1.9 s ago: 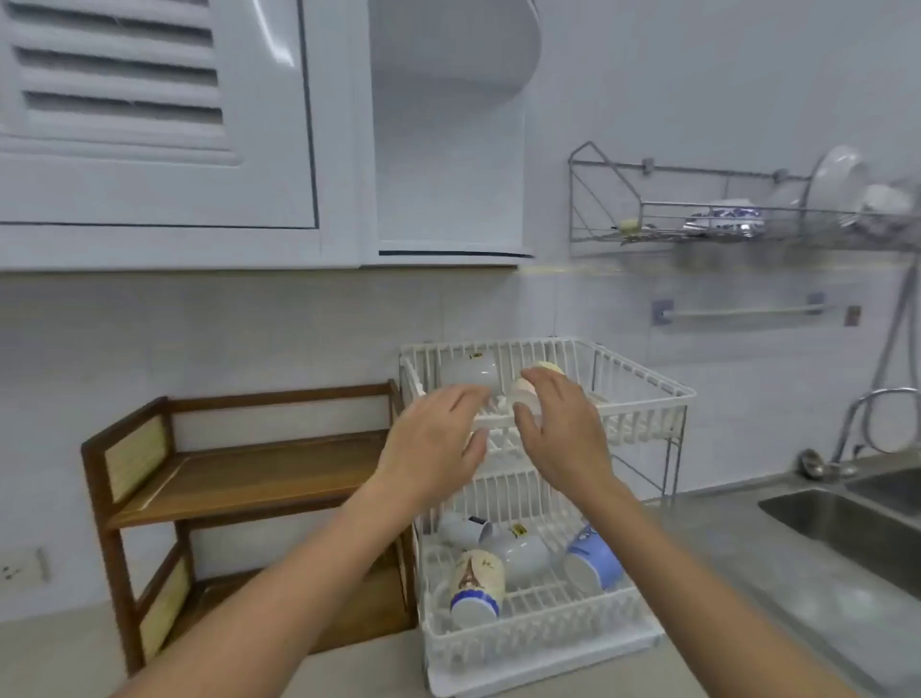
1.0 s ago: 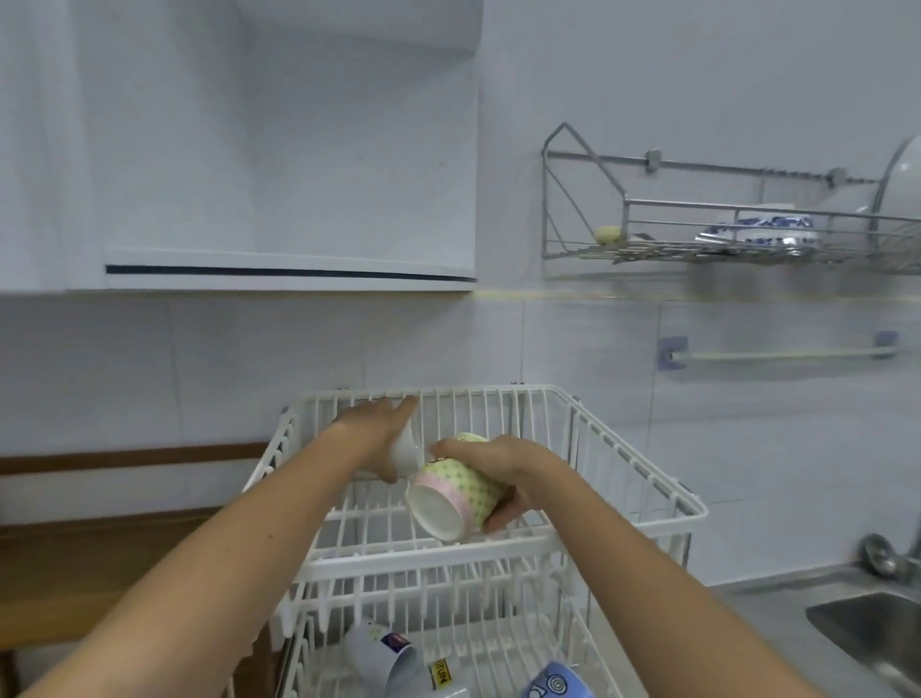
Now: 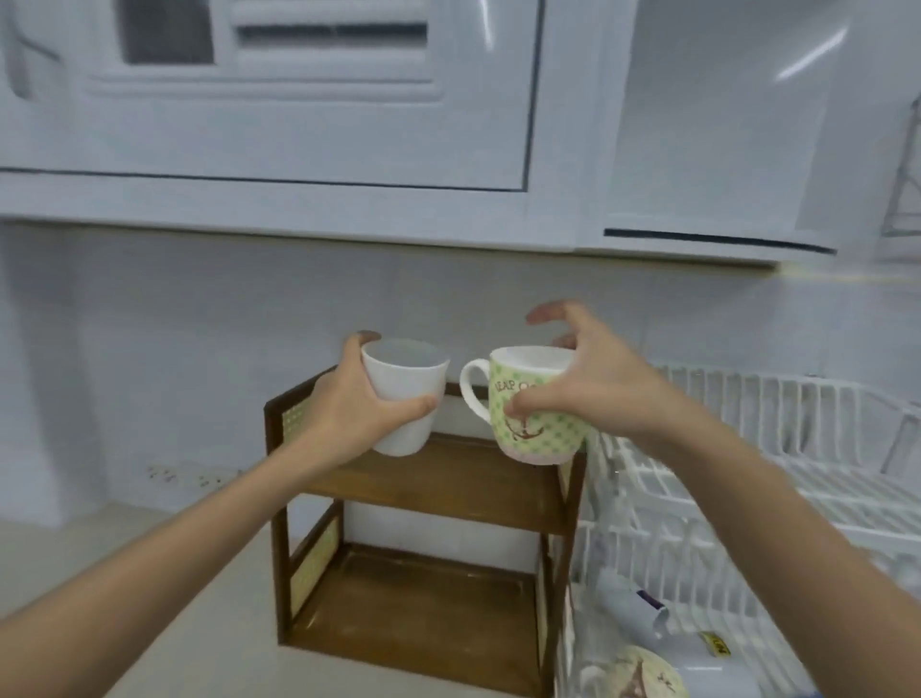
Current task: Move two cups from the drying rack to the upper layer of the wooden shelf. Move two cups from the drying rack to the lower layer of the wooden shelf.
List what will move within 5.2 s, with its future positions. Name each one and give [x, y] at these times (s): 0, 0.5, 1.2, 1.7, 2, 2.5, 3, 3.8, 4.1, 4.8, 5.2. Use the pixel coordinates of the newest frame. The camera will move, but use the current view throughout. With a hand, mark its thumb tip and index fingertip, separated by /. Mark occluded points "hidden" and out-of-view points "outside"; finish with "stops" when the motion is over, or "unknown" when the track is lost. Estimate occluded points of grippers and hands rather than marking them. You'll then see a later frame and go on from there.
large white Jotun mug: [404, 397] [367, 417] [362, 425] stops
green dotted anchor mug: [535, 404] [429, 438] stops
cream Eiffel Tower mug: [639, 676] [639, 676] [639, 676] [639, 676] [639, 676] [660, 686] [660, 689] outside [343, 603] [354, 582] [347, 587]
blue cartoon face mug: outside outside outside outside outside outside outside outside [424, 615] [424, 587] [420, 588]
left hand: [429, 402]/[374, 332] [386, 420]/[341, 377] [376, 428]/[337, 385] [433, 581]/[441, 538] outside/[658, 683] outside/[628, 629] outside/[623, 626] outside/[350, 622] [364, 618]/[332, 557] [368, 603]/[340, 550] [430, 662]/[440, 615]
right hand: [496, 411]/[514, 323] [399, 439]/[436, 386] [412, 447]/[441, 398] [512, 620]/[519, 557] outside/[730, 669] [831, 694]/outside [810, 690]/outside outside/[501, 677] [384, 633]/[443, 568] [394, 612]/[445, 565] outside/[493, 661]

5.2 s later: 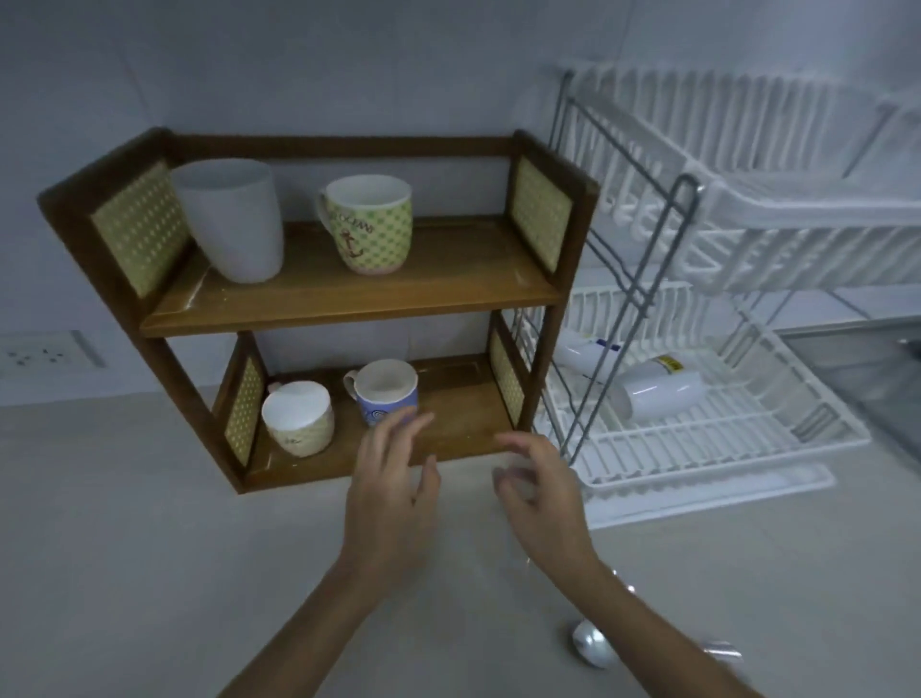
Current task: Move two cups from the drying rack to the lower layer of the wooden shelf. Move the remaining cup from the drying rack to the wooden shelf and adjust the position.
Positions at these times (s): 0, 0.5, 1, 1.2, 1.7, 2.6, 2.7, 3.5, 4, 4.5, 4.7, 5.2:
large white Jotun mug: [656, 390] [659, 389] [647, 391] [669, 387] [859, 386] [481, 226] [483, 225] [482, 216] stops
small white mug with red and blue print: [587, 354] [587, 354] [596, 366] [595, 362] [721, 402] [414, 414] [415, 407] [456, 390] [477, 389] [474, 386] stops
left hand: [440, 461]/[440, 417] [640, 422]/[662, 379] [584, 370]/[606, 335] [594, 377]/[596, 332] [779, 432]/[734, 371] [449, 406]/[396, 371] [447, 397]/[392, 365] [481, 385]/[440, 362] [499, 392]/[462, 368] [478, 396]/[446, 358] [369, 367]/[369, 351] [302, 443]/[309, 368]
right hand: [511, 473]/[507, 439] [675, 415]/[691, 365] [681, 422]/[663, 358] [695, 417]/[684, 350] [880, 412]/[854, 313] [448, 237]/[479, 160] [448, 232]/[485, 165] [468, 509]/[490, 459] [451, 553]/[478, 496] [452, 555]/[477, 500] [462, 525]/[480, 487] [360, 399]/[377, 349]

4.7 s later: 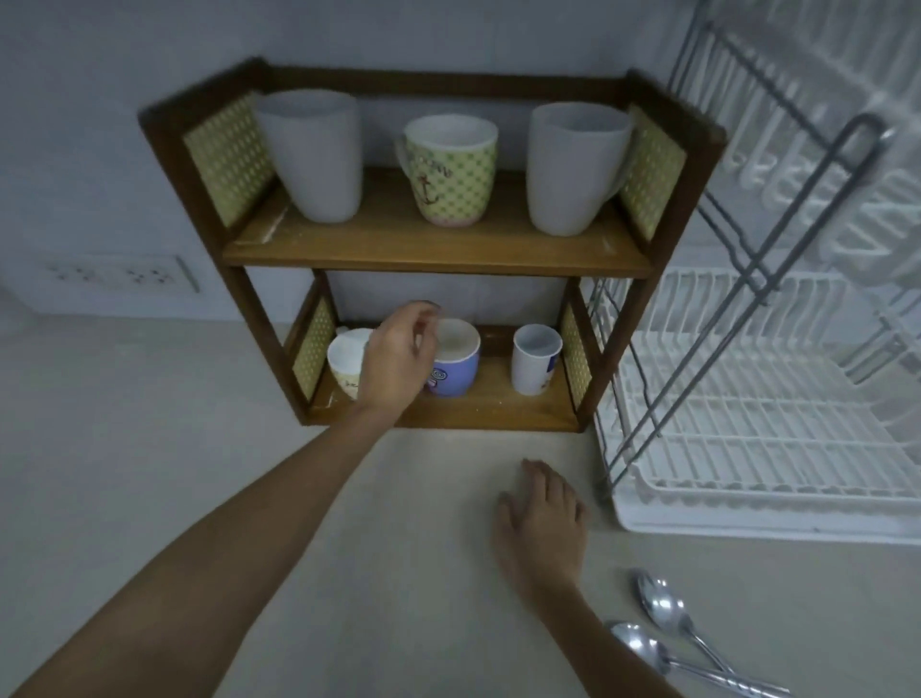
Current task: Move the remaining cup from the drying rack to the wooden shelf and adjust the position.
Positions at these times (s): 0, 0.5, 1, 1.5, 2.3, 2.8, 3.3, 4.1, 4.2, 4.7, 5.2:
large white Jotun mug: [312, 155] [312, 155] [312, 155] [312, 155] [312, 155] [312, 155] [312, 155] [324, 165] [328, 172] [334, 173] [327, 172]
cream Eiffel Tower mug: [348, 361] [367, 368] [368, 364] [367, 349] [353, 343] stops
left hand: [429, 324]/[431, 307] [358, 389]/[372, 317] [368, 384]/[385, 326] [383, 365]/[372, 313] [468, 365]/[455, 311] [468, 364]/[456, 308] [463, 352]/[457, 295] [307, 136]/[338, 68] [306, 163]/[345, 94] [358, 132]/[330, 69] [349, 142]/[356, 82]
right hand: [503, 497]/[527, 463] [417, 354]/[440, 307] [437, 374]/[439, 318] [450, 375]/[437, 314] [530, 363]/[520, 327] [532, 366]/[517, 326] [525, 360]/[517, 309] [397, 142]/[433, 98] [399, 159]/[436, 111] [432, 170]/[444, 100] [423, 165]/[446, 102]

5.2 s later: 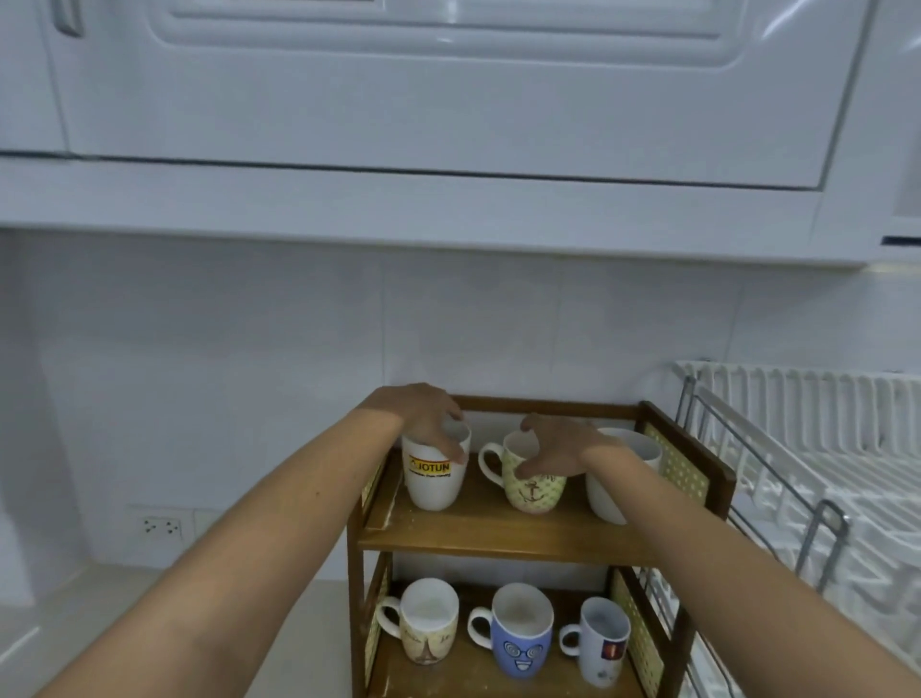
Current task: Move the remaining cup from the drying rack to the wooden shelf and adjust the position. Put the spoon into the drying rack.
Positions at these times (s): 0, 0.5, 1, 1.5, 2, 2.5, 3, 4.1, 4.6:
large white Jotun mug: [435, 468] [431, 466] [428, 440] [428, 440] [428, 440] [428, 440] [434, 464] stops
left hand: [466, 458]/[463, 410] [473, 450]/[462, 405] [562, 469]/[540, 426] [560, 470]/[534, 429] [555, 471]/[532, 431] [558, 465]/[533, 420] [457, 458]/[433, 420] outside outside
right hand: [514, 471]/[522, 422] [521, 469]/[525, 414] [591, 449]/[612, 427] [609, 458]/[622, 428] [656, 486]/[599, 434] [660, 493]/[594, 433] [657, 491]/[593, 429] outside outside

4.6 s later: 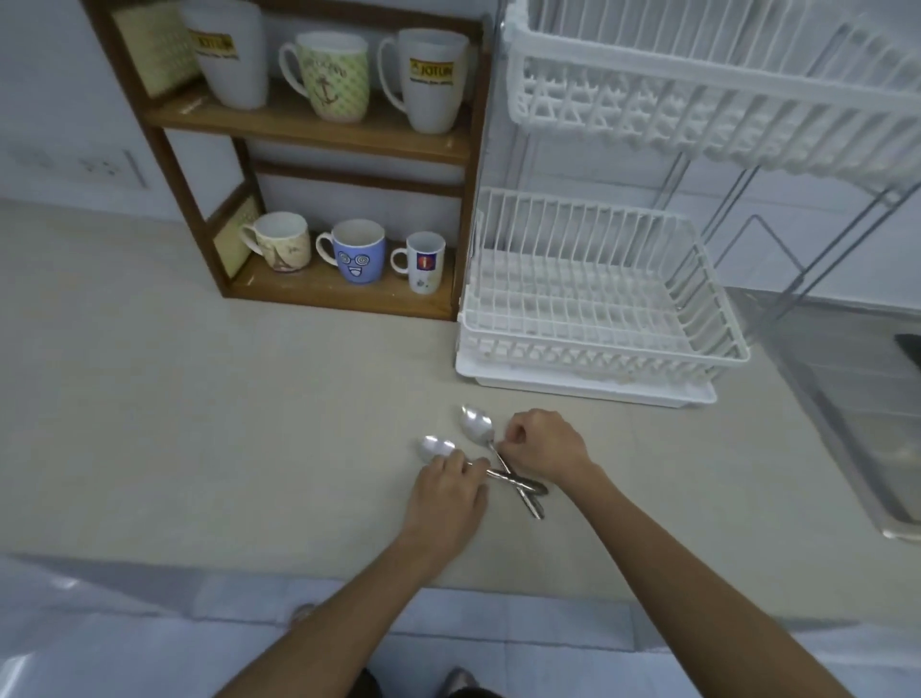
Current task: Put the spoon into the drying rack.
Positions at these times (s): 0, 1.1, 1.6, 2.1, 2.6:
metal spoon: [478, 466] [497, 381] [528, 281] [522, 302] [523, 298]
metal spoon: [499, 456] [591, 370] [587, 285] [553, 293] [554, 293]
left hand: [477, 511]/[479, 489] [505, 375]/[504, 385] [532, 291]/[529, 293] [524, 312]/[517, 312] [526, 303]/[510, 309]
right hand: [500, 447]/[510, 449] [571, 362]/[581, 363] [577, 293]/[580, 287] [549, 299]/[545, 297] [559, 306]/[555, 309]

